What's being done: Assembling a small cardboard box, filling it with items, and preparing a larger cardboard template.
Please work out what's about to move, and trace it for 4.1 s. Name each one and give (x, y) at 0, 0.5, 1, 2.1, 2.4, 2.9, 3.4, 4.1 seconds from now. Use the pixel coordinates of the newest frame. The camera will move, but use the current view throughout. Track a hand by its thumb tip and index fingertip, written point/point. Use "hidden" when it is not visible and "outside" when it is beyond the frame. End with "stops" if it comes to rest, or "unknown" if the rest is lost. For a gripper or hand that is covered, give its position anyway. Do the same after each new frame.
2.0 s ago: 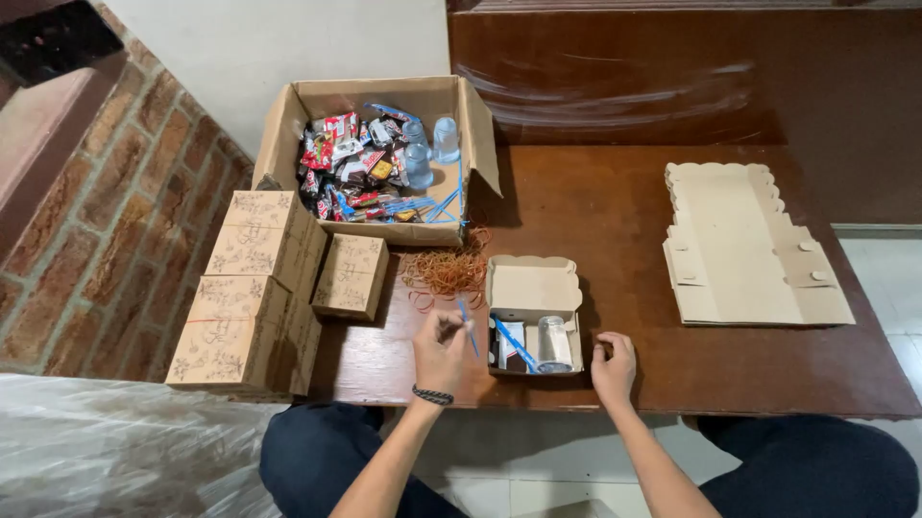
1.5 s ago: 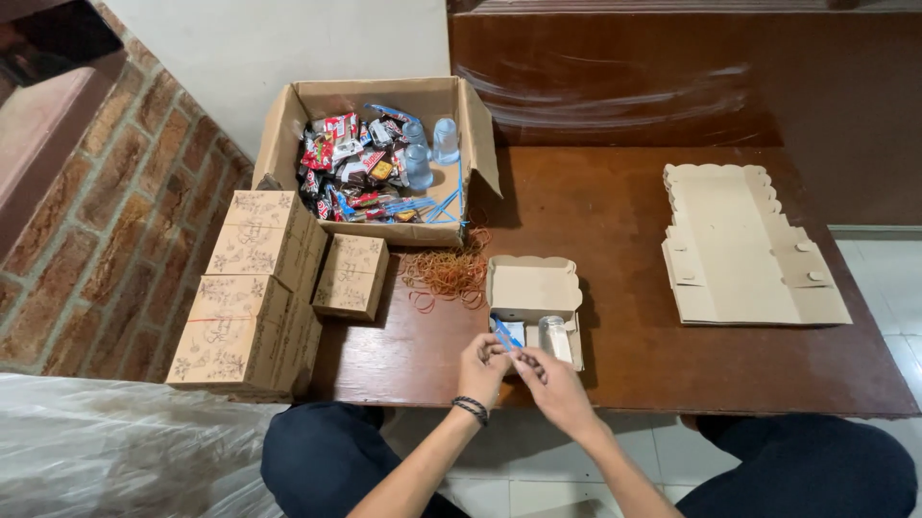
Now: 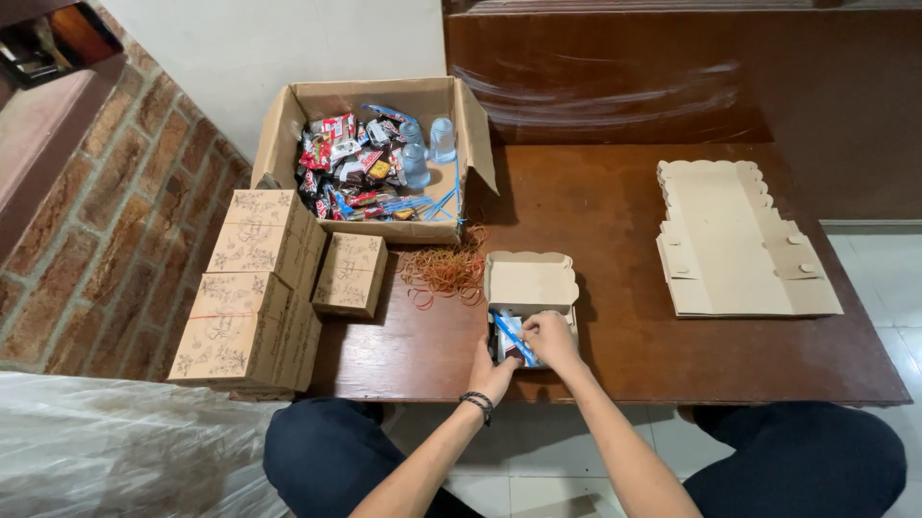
left hand: (526, 359)/(488, 332) (524, 358)/(489, 332) (523, 355)/(487, 331) (510, 365)/(479, 336) (507, 368)/(478, 337) (444, 287)/(433, 269) (401, 223)/(384, 213) (444, 234)/(437, 212)
right hand: (520, 333)/(520, 330) (513, 342)/(512, 340) (514, 347)/(517, 347) (562, 297)/(567, 292) (558, 295)/(560, 289) (599, 306)/(588, 302) (581, 308)/(576, 302) (578, 277)/(564, 274)

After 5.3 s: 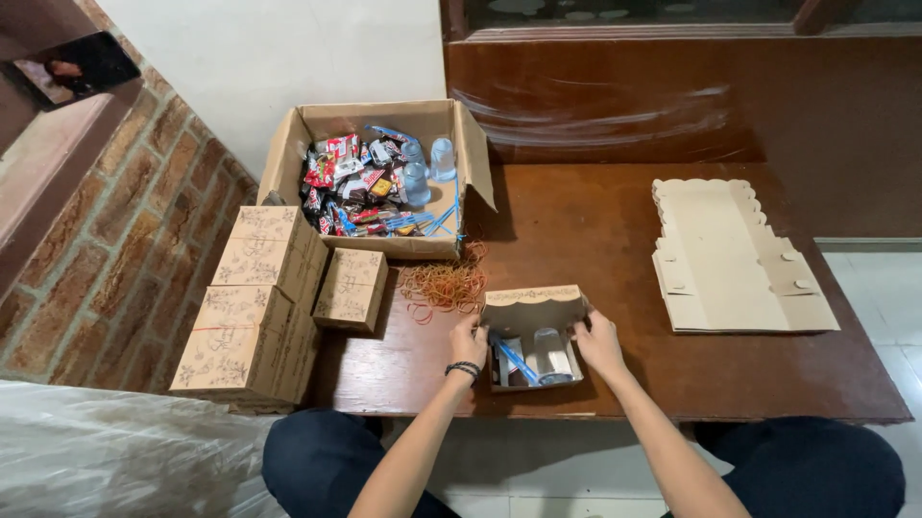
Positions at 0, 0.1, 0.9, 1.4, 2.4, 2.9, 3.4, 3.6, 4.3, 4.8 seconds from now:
left hand: (482, 326)/(485, 326) (485, 322)/(485, 325) (480, 324)/(478, 318) (484, 320)/(483, 318) (502, 369)/(484, 326) (506, 387)/(478, 336) (504, 380)/(481, 334) (515, 381)/(482, 333) (511, 360)/(484, 336) (510, 361)/(485, 337)
right hand: (576, 322)/(568, 311) (575, 320)/(569, 309) (568, 317)/(569, 327) (574, 312)/(575, 320) (583, 367)/(567, 323) (564, 378)/(565, 339) (566, 379)/(561, 345) (561, 380)/(562, 344) (568, 358)/(567, 343) (566, 358)/(577, 352)

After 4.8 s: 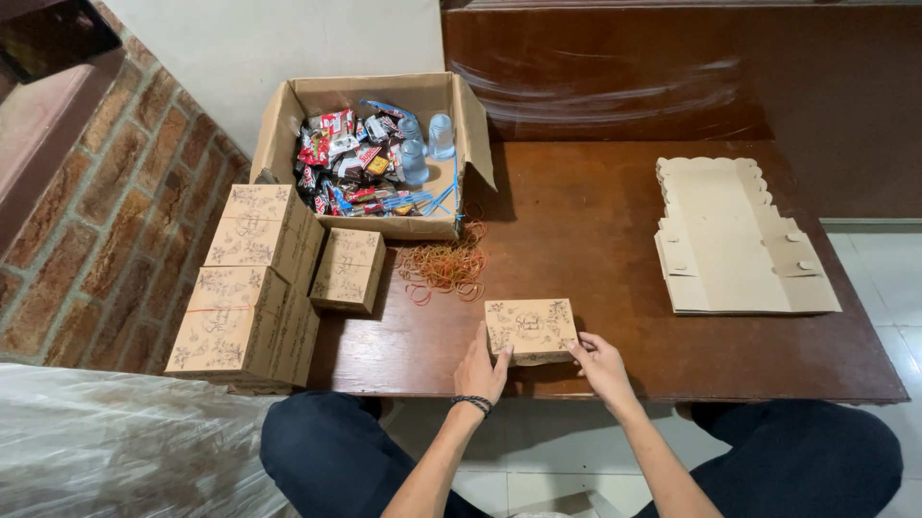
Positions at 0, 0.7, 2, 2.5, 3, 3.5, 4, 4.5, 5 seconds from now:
left hand: (509, 346)/(483, 321) (505, 341)/(480, 338) (506, 343)/(483, 341) (504, 339)/(474, 340) (505, 343)/(480, 338) stops

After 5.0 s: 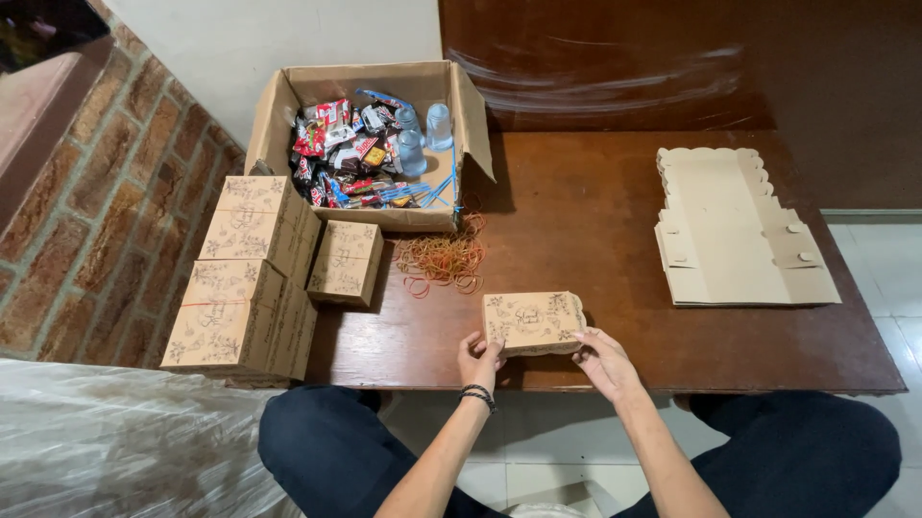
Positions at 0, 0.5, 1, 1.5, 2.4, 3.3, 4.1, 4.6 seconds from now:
left hand: (504, 339)/(480, 334) (504, 339)/(481, 333) (499, 337)/(484, 332) (501, 336)/(479, 333) (495, 334)/(477, 316) (515, 341)/(490, 310) (468, 304)/(473, 272) (457, 270)/(455, 272)
right hand: (572, 333)/(575, 328) (572, 334)/(574, 325) (570, 336)/(575, 329) (569, 335)/(575, 331) (561, 334)/(579, 304) (571, 330)/(573, 310) (593, 330)/(589, 325) (585, 330)/(583, 330)

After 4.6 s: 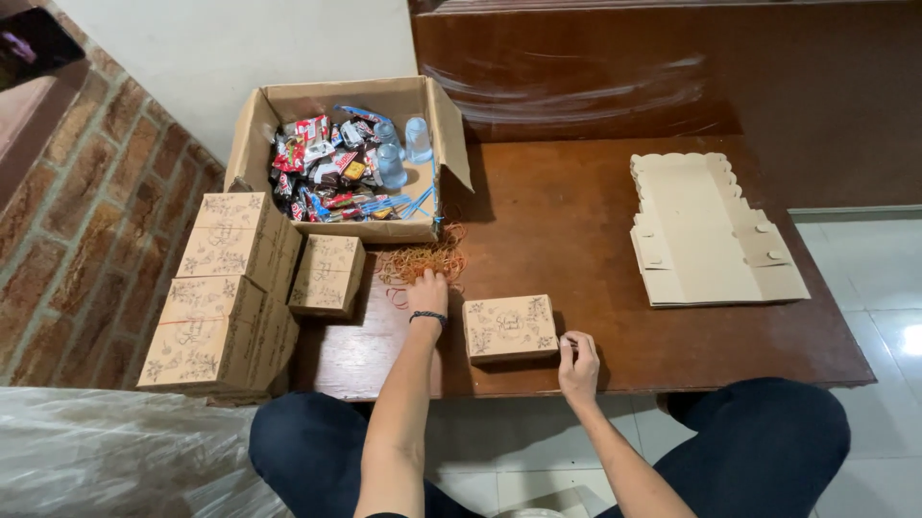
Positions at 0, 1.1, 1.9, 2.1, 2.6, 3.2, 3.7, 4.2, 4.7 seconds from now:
rubber band: hidden hidden hidden (415, 278) (402, 269) (409, 283) (503, 349) (512, 355) (507, 364)
left hand: (439, 280)/(438, 282) (422, 282)/(409, 259) (434, 300)/(434, 296) (421, 280)/(421, 277) (407, 267)/(405, 269) (407, 274)/(411, 272) (498, 342)/(505, 339) (499, 345)/(510, 340) (479, 339)/(475, 333)
right hand: (565, 335)/(564, 336) (562, 339)/(559, 340) (559, 341)/(557, 341) (559, 341)/(557, 341) (559, 340)/(557, 339) (561, 339)/(558, 337) (516, 351)/(535, 314) (531, 342)/(525, 331) (516, 361)/(510, 345)

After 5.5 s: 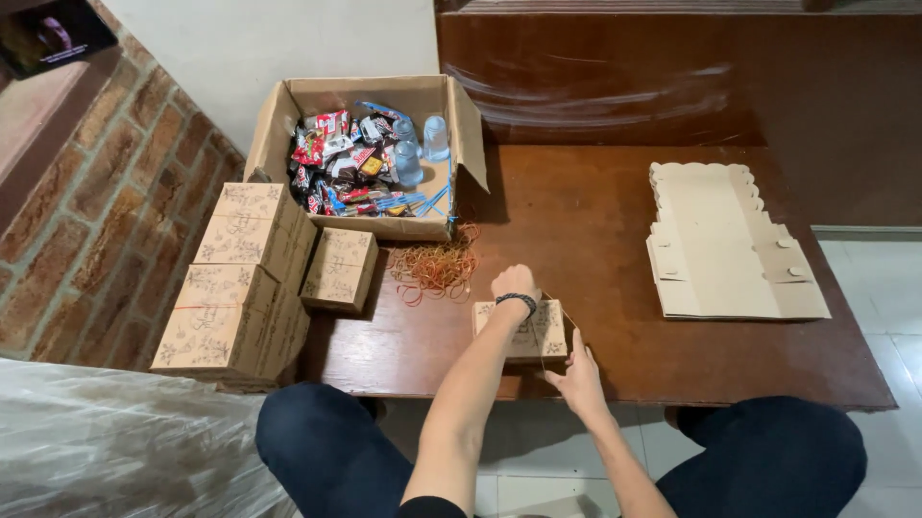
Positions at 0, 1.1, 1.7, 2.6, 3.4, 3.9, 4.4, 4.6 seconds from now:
small floral-printed cardboard box: (521, 331) (518, 341) (522, 348) (522, 344) (529, 346) stops
rubber band: (560, 312) (546, 340) (535, 344) (525, 340) (530, 342) (539, 335) stops
left hand: (536, 293)/(527, 286) (543, 303)/(533, 303) (535, 302)/(532, 316) (522, 301)/(519, 308) (489, 341)/(498, 339) (518, 338)/(499, 309) (515, 332)/(501, 310) (508, 332)/(499, 312)
right hand: (548, 371)/(583, 325) (556, 376)/(554, 342) (541, 371)/(570, 316) (554, 340)/(552, 334) (563, 343)/(564, 332) (556, 340)/(558, 317) (568, 331)/(549, 314) (569, 332)/(550, 315)

